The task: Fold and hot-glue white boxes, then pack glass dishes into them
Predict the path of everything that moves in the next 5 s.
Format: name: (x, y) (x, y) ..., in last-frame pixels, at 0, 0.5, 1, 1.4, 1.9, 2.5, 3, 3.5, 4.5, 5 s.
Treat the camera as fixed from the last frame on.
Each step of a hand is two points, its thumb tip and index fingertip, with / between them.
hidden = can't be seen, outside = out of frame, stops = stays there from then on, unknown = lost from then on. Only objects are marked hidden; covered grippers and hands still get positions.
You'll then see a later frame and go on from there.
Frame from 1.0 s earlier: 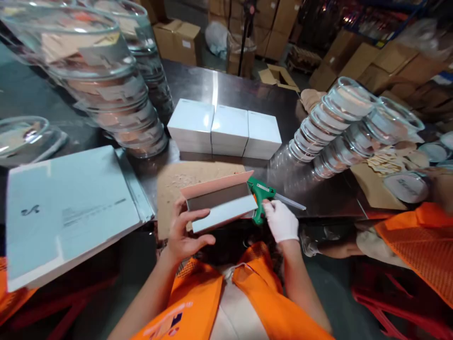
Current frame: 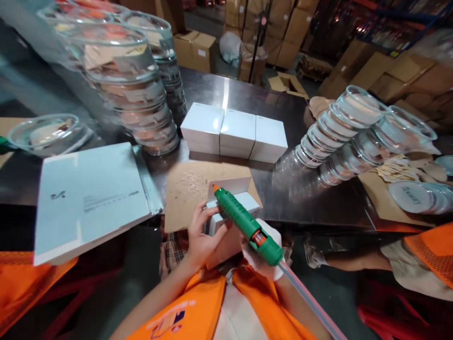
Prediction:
white cardboard box: (228, 227) (219, 228) (221, 230) (232, 238) (230, 238) (285, 111) (281, 116) (276, 123) stops
white cardboard box: (92, 196) (92, 196) (92, 196) (92, 196) (92, 196) (92, 196) (140, 194) (191, 191) (208, 257) (230, 225)
green hot glue gun: (248, 225) (276, 208) (260, 195) (258, 189) stops
left hand: (225, 220)/(222, 213) (211, 223)/(206, 216) (210, 223)/(203, 216) (216, 221)/(201, 204) (217, 218)/(215, 218) (176, 195)/(145, 177) unknown
right hand: (239, 240)/(244, 239) (262, 221)/(263, 223) (263, 193)/(261, 195) (261, 209)/(245, 199) (250, 225)/(244, 207) (301, 125)/(306, 114) unknown

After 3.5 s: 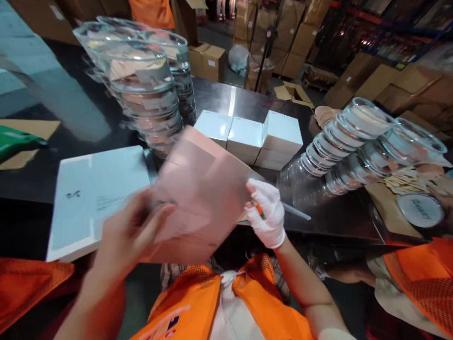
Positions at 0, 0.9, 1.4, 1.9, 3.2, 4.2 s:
white cardboard box: (198, 198) (211, 265) (235, 233) (239, 240) (231, 227) (224, 237)
green hot glue gun: (264, 199) (264, 199) (264, 199) (264, 199) (257, 232) (263, 198)
left hand: (163, 212)/(152, 200) (200, 281)/(206, 239) (207, 254)/(200, 229) (223, 260)/(214, 241) (228, 227)/(223, 218) (212, 230)/(207, 221)
right hand: (250, 205)/(246, 186) (238, 268)/(222, 274) (253, 256)/(264, 212) (258, 230)/(268, 219) (243, 244)/(247, 244) (265, 200)/(266, 213)

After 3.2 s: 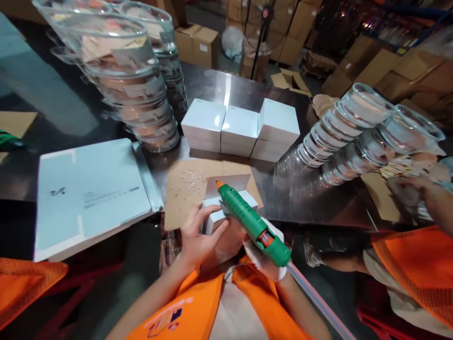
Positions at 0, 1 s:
white cardboard box: (226, 219) (220, 229)
green hot glue gun: (253, 224) (260, 189)
left hand: (224, 219)/(219, 210) (208, 221)/(203, 213)
right hand: (240, 235)/(243, 235) (262, 191)/(263, 204)

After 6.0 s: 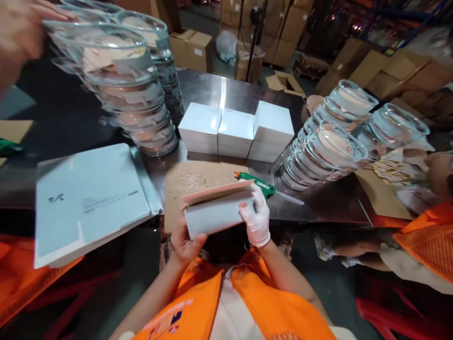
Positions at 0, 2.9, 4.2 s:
white cardboard box: (218, 210) (224, 238) (231, 102)
left hand: (203, 232)/(193, 213) (203, 221)/(188, 198) (162, 199)/(134, 177)
right hand: (239, 202)/(240, 188) (257, 212)/(238, 204) (237, 130)/(239, 111)

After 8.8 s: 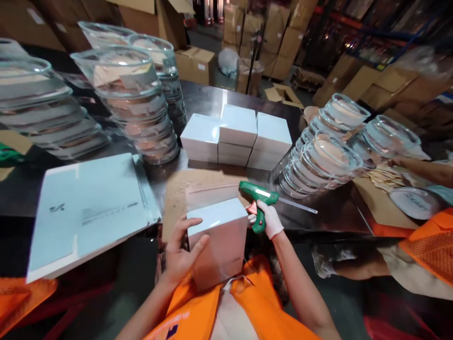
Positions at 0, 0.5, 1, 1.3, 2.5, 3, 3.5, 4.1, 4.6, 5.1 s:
white cardboard box: (217, 236) (228, 240) (218, 252) (213, 241) hidden (329, 187) (263, 196) (238, 203) (244, 206) (232, 215)
round glass dish: (334, 156) (334, 156) (334, 156) (334, 156) (334, 156) (338, 178) (342, 209) (317, 211) (280, 197) (233, 218)
left hand: (203, 234)/(198, 224) (214, 236)/(211, 227) (203, 234)/(202, 229) (189, 225)/(185, 222) unknown
right hand: (258, 199)/(248, 210) (239, 208)/(236, 198) (236, 240)/(228, 227) (252, 241)/(249, 209) (325, 163)/(329, 153) unknown

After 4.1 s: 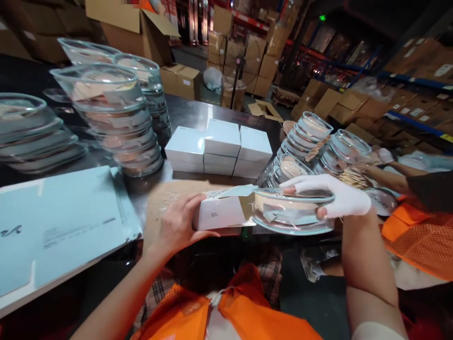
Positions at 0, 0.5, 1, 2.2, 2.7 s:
white cardboard box: (223, 210) (229, 211) (218, 222) (199, 247) (217, 238)
green hot glue gun: (246, 232) (246, 232) (246, 232) (258, 201) (238, 244)
round glass dish: (292, 210) (261, 200) (219, 225) hidden hidden
left hand: (219, 232)/(204, 198) (217, 241)/(204, 205) (198, 255)/(199, 231) (189, 240)/(183, 233) (214, 240)/(210, 230)
right hand: (316, 220)/(287, 194) (285, 174)/(269, 169) (248, 228)/(243, 204) (253, 218)/(254, 221) (227, 260)/(235, 259)

